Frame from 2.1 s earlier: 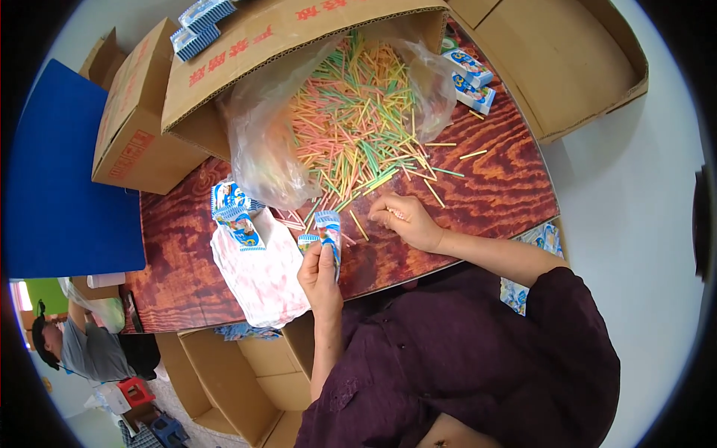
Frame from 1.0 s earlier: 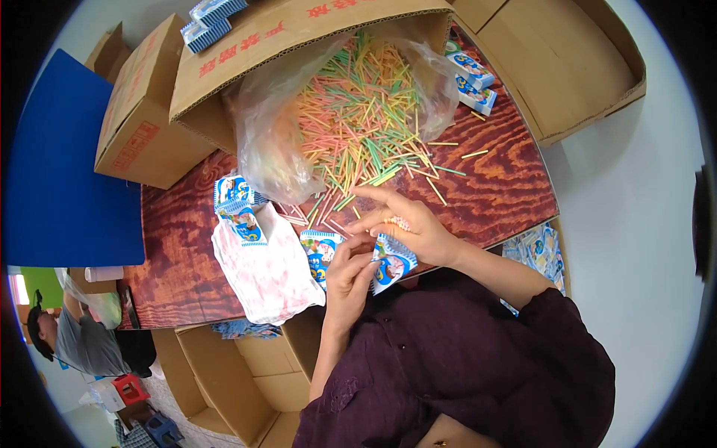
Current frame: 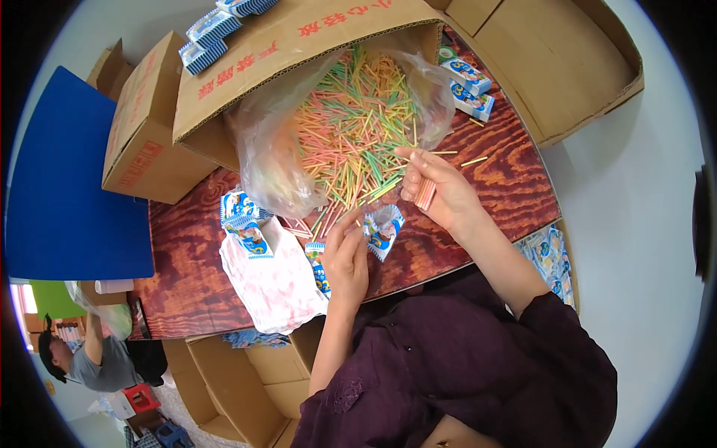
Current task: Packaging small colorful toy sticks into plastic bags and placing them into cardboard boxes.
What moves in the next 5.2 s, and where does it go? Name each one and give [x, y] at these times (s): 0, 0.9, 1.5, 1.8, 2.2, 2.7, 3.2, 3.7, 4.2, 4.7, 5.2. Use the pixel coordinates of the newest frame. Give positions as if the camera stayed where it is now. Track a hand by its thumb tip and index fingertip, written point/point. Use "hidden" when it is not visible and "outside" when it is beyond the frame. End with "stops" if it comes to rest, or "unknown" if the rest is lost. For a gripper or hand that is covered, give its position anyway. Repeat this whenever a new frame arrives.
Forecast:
blue and white plastic packet: [382, 231] [383, 252] [339, 273] [254, 246] stops
blue and white plastic packet: [318, 267] [318, 267] [318, 267] [318, 267] [321, 268] [323, 267] [354, 265] [347, 257] [341, 256] [313, 259] [320, 209]
bunch of colorful toy sticks: [426, 192] [384, 238] hidden hidden hidden hidden hidden hidden hidden hidden hidden
bunch of colorful toy sticks: hidden hidden hidden hidden hidden hidden hidden hidden hidden [356, 114] [368, 150]
left hand: [364, 235]/[362, 225] [370, 253]/[370, 245] [324, 271]/[329, 264] [239, 237]/[231, 231] [329, 267]/[318, 265] [335, 273]/[330, 272] [341, 268]/[340, 270] [333, 264]/[333, 265] [332, 261]/[331, 262] [310, 264]/[313, 263] [318, 224]/[321, 221]
right hand: [420, 158]/[396, 152] [376, 247]/[359, 220] [363, 270]/[345, 247] [368, 270]/[358, 258] [380, 259]/[369, 250] [337, 259]/[338, 253] [355, 246]/[367, 242] [378, 134]/[374, 128] [366, 129]/[356, 114] [345, 115]/[350, 114] [354, 140]/[353, 149]

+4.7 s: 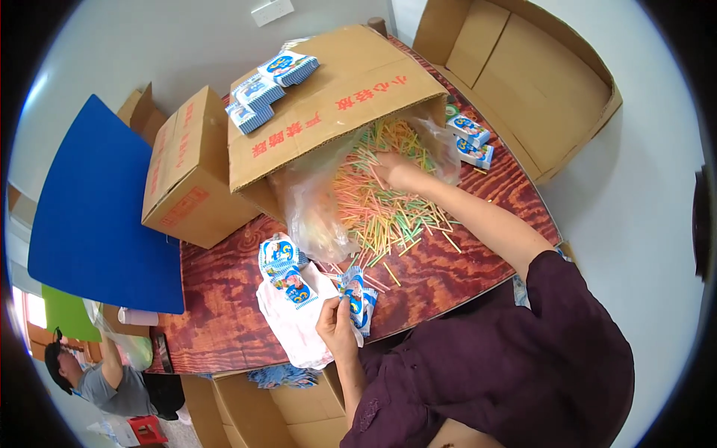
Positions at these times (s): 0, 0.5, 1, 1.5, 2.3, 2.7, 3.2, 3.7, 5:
blue and white plastic packet: [353, 292] [360, 250] [418, 220] [380, 256] [378, 213] [430, 244] [370, 271] [372, 272] [392, 282]
bunch of colorful toy sticks: [379, 171] [392, 202] [419, 264] [414, 234] [406, 231] [408, 240] [411, 252] [413, 264] [427, 243]
left hand: [345, 301]/[347, 300] [353, 265]/[355, 263] [403, 233]/[400, 232] [375, 264]/[383, 252] [376, 230]/[380, 227] [410, 250]/[410, 246] [364, 279]/[373, 267] [364, 281]/[372, 270] [379, 291]/[379, 287]
right hand: [370, 172]/[373, 171] [380, 194]/[379, 202] [393, 253]/[392, 252] [398, 226]/[398, 231] [392, 231]/[397, 235] [401, 252]/[395, 249] [393, 256]/[398, 253] [395, 266]/[395, 260] [420, 209]/[407, 222]

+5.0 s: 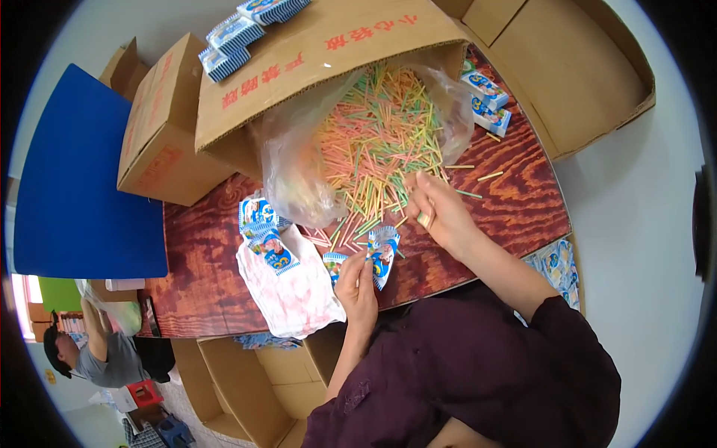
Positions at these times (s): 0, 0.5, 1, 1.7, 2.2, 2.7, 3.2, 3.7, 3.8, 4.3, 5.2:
blue and white plastic packet: [382, 255] [391, 257] [391, 257] [369, 267] [272, 256] stops
blue and white plastic packet: [335, 269] [335, 269] [335, 269] [335, 269] [335, 269] [335, 269] [349, 273] [352, 259] [351, 259] [345, 254] [337, 260]
bunch of colorful toy sticks: [426, 215] [406, 215] [394, 246] hidden hidden hidden hidden hidden hidden hidden hidden
left hand: [367, 263]/[367, 258] [377, 263]/[377, 258] [375, 260]/[379, 251] [370, 274]/[363, 258] [264, 250]/[254, 246] [344, 277]/[333, 276] [361, 288]/[352, 277] [345, 261]/[331, 260] [343, 262]/[331, 262] [338, 262]/[335, 263] [332, 263]/[336, 268]
right hand: [421, 175]/[405, 188] [399, 167]/[378, 187] [380, 277]/[355, 234] [390, 267]/[367, 250] [385, 274]/[375, 263] [384, 258]/[376, 252] [367, 264]/[356, 252] [378, 237]/[371, 228] [378, 237]/[371, 229] [352, 254]/[355, 242] [382, 144]/[382, 146]

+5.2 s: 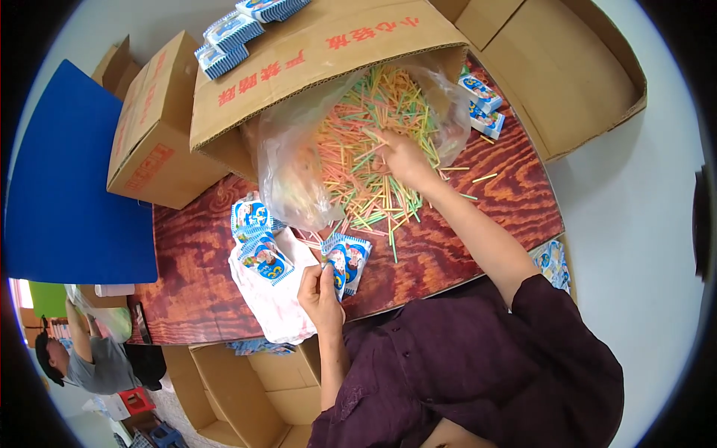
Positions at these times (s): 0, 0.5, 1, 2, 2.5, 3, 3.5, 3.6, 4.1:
blue and white plastic packet: [335, 262] [341, 244] [348, 241] [373, 188] [360, 229] [383, 232] [349, 256] [345, 259] [343, 265]
bunch of colorful toy sticks: [376, 151] [396, 183] [393, 184] [398, 239] [384, 193] [413, 216] [407, 226] [407, 235] [416, 235]
left hand: [328, 266]/[332, 270] [334, 255]/[338, 255] [338, 251]/[342, 248] [362, 196]/[366, 194] [355, 226]/[368, 220] [377, 229]/[386, 223] [340, 257]/[354, 258] [339, 260]/[352, 262] [332, 268]/[347, 266]
right hand: [378, 146]/[377, 148] [390, 159]/[388, 168] [392, 169]/[393, 185] [383, 208]/[379, 221] [375, 174]/[367, 196] [404, 199]/[398, 207] [387, 234]/[393, 224] [388, 244]/[392, 230] [393, 243]/[396, 240]

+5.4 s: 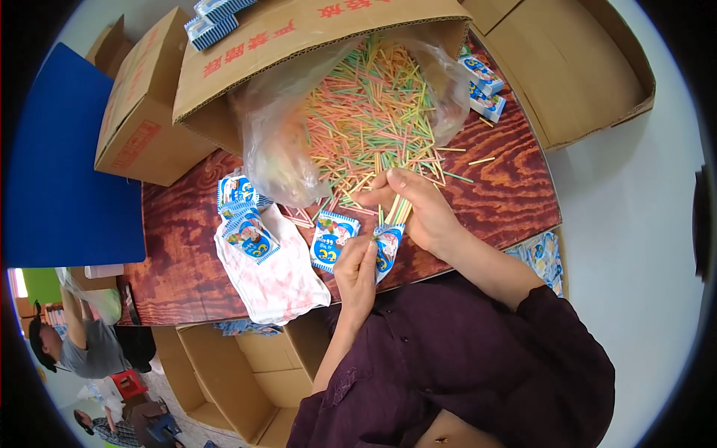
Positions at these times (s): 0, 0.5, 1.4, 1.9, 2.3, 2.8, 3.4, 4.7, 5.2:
blue and white plastic packet: [385, 250] [381, 254] [257, 243] stops
blue and white plastic packet: [332, 240] [332, 240] [332, 240] [332, 240] [332, 237] [338, 244] [352, 236] [337, 241] [377, 180]
bunch of colorful toy sticks: [399, 208] [388, 228] hidden hidden hidden hidden hidden hidden hidden
bunch of colorful toy sticks: hidden hidden hidden hidden hidden hidden hidden [394, 157] [393, 217]
left hand: [373, 246]/[375, 246] [369, 247]/[372, 238] [257, 256]/[254, 246] [306, 242]/[293, 240] [334, 240]/[325, 241] [332, 246]/[328, 247] [336, 247]/[334, 254] [334, 249]/[339, 252] [365, 189]/[374, 191]
right hand: [394, 170]/[376, 183] [374, 243]/[349, 224] [374, 247]/[358, 227] [385, 236]/[375, 223] [379, 238]/[368, 226] [357, 229]/[357, 225] [369, 214]/[373, 214] [385, 159]/[379, 161] [370, 220]/[369, 220]

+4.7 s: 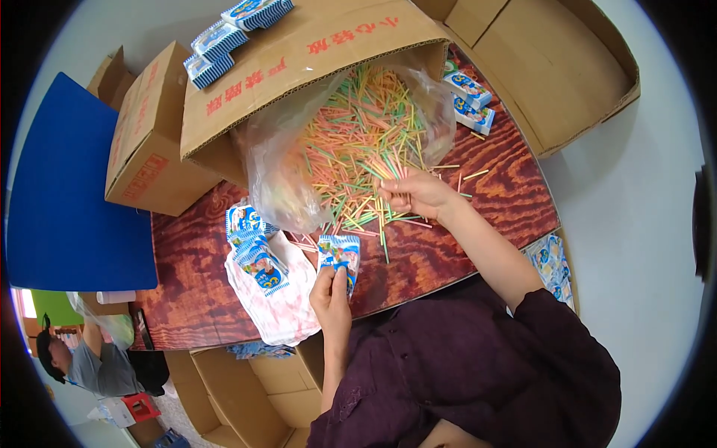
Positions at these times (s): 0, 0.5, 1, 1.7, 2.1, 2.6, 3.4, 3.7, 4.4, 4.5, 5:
blue and white plastic packet: [339, 262] [368, 204] [330, 245] [328, 263] [365, 270] [368, 272] [331, 285] [318, 299] [262, 272] stops
bunch of colorful toy sticks: [391, 179] [394, 236] [403, 246] [407, 257] [410, 226] [374, 239] hidden hidden hidden hidden hidden
left hand: [340, 270]/[345, 273] [365, 212]/[375, 213] [326, 248]/[337, 240] [325, 268]/[333, 258] [357, 276]/[357, 272] [356, 276]/[358, 267] [336, 293]/[328, 281] [319, 297]/[317, 288] [256, 265]/[238, 263] [258, 261]/[226, 263] [523, 274]/[533, 252]
right hand: [383, 182]/[377, 184] [373, 241]/[371, 241] [384, 254]/[393, 250] [389, 264]/[390, 255] [391, 222]/[385, 233] [360, 203]/[347, 221] [340, 284]/[309, 267] [336, 295]/[299, 285] [355, 283]/[342, 276] [359, 282]/[347, 277] [317, 337]/[310, 336]

